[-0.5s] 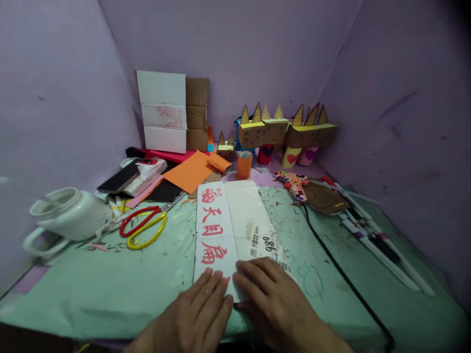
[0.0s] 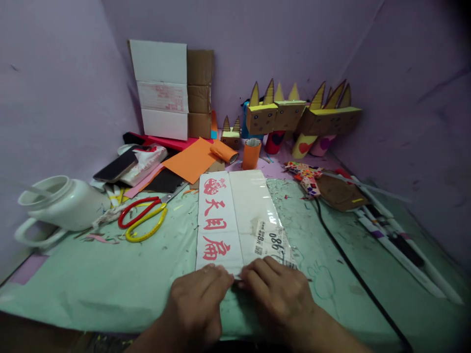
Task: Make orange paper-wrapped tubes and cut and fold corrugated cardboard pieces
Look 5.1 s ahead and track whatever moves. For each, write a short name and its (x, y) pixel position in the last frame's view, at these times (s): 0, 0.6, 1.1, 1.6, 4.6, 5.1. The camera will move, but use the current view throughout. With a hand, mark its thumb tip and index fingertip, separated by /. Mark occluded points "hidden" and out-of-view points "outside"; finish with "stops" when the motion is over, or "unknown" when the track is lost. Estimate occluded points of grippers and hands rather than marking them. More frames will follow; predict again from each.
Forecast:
white cardboard sheet with red Chinese characters: (237, 227) (234, 234) (236, 235) (236, 230) (238, 255) (241, 244)
left hand: (214, 284)/(234, 280) (231, 301)/(237, 279) (228, 293)/(235, 275) (221, 267)/(225, 275) (197, 291)/(215, 288) unknown
right hand: (246, 276)/(244, 282) (265, 300)/(245, 282) (247, 290)/(236, 276) (255, 263)/(246, 273) (282, 296)/(258, 284) unknown

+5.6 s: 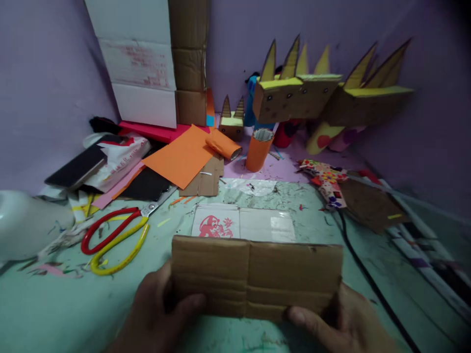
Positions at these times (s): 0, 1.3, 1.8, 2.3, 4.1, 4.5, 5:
white cardboard sheet with red Chinese characters: (250, 270) (247, 287) (250, 345) (247, 309) (248, 290) (244, 298) (246, 294)
right hand: (287, 302)/(280, 279) (288, 347)/(298, 351) unknown

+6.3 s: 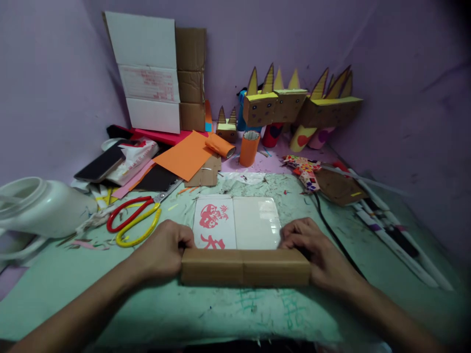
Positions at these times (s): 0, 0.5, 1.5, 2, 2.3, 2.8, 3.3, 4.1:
white cardboard sheet with red Chinese characters: (240, 249) (240, 244) (243, 260) (244, 264) (242, 255) (240, 247) (243, 234) (248, 226)
left hand: (182, 262)/(190, 265) (178, 256)/(180, 258) (210, 247)/(210, 230) (187, 282)/(193, 233) unknown
right hand: (290, 256)/(283, 259) (290, 247)/(286, 246) (294, 236)/(298, 232) (318, 317)/(319, 244) unknown

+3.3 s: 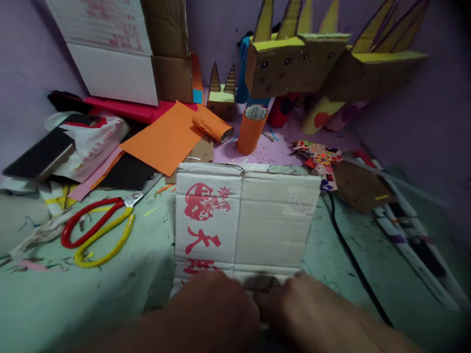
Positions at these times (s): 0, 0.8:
white cardboard sheet with red Chinese characters: (237, 245) (245, 272)
left hand: (224, 323)/(235, 350) (176, 344)/(200, 277)

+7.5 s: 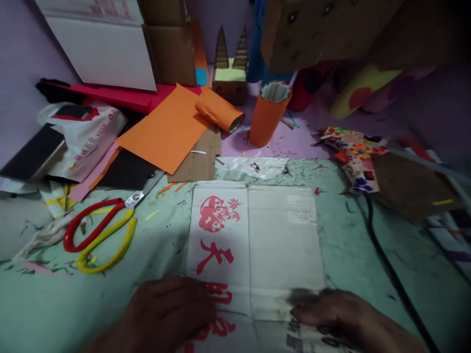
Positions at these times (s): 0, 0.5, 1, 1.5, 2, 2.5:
white cardboard sheet with red Chinese characters: (252, 279) (251, 283) (260, 317) (259, 296) (255, 293) (254, 284)
left hand: (199, 330)/(214, 314) (201, 319)/(212, 306) (188, 339)/outside (191, 289)/(192, 286) (170, 296)/(202, 291) (173, 281)/(184, 292)

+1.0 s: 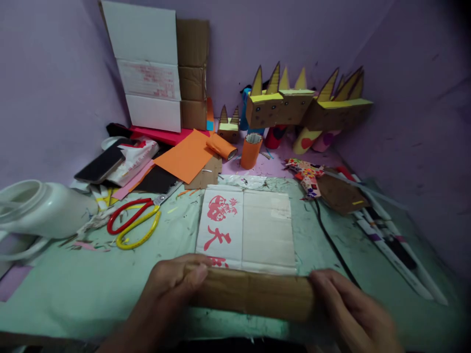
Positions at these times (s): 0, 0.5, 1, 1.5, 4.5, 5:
white cardboard sheet with red Chinese characters: (247, 263) (246, 252) (244, 252) (244, 252) (244, 229) (240, 238)
left hand: (204, 264)/(207, 289) (204, 245)/(203, 249) (188, 253)/(210, 248) (189, 249)/(196, 258) (226, 296)/(235, 301) (214, 310)/(224, 317)
right hand: (306, 270)/(300, 282) (308, 269)/(293, 256) (305, 266)/(287, 259) (296, 258)/(286, 258) (261, 284)/(258, 295) (263, 316)/(251, 306)

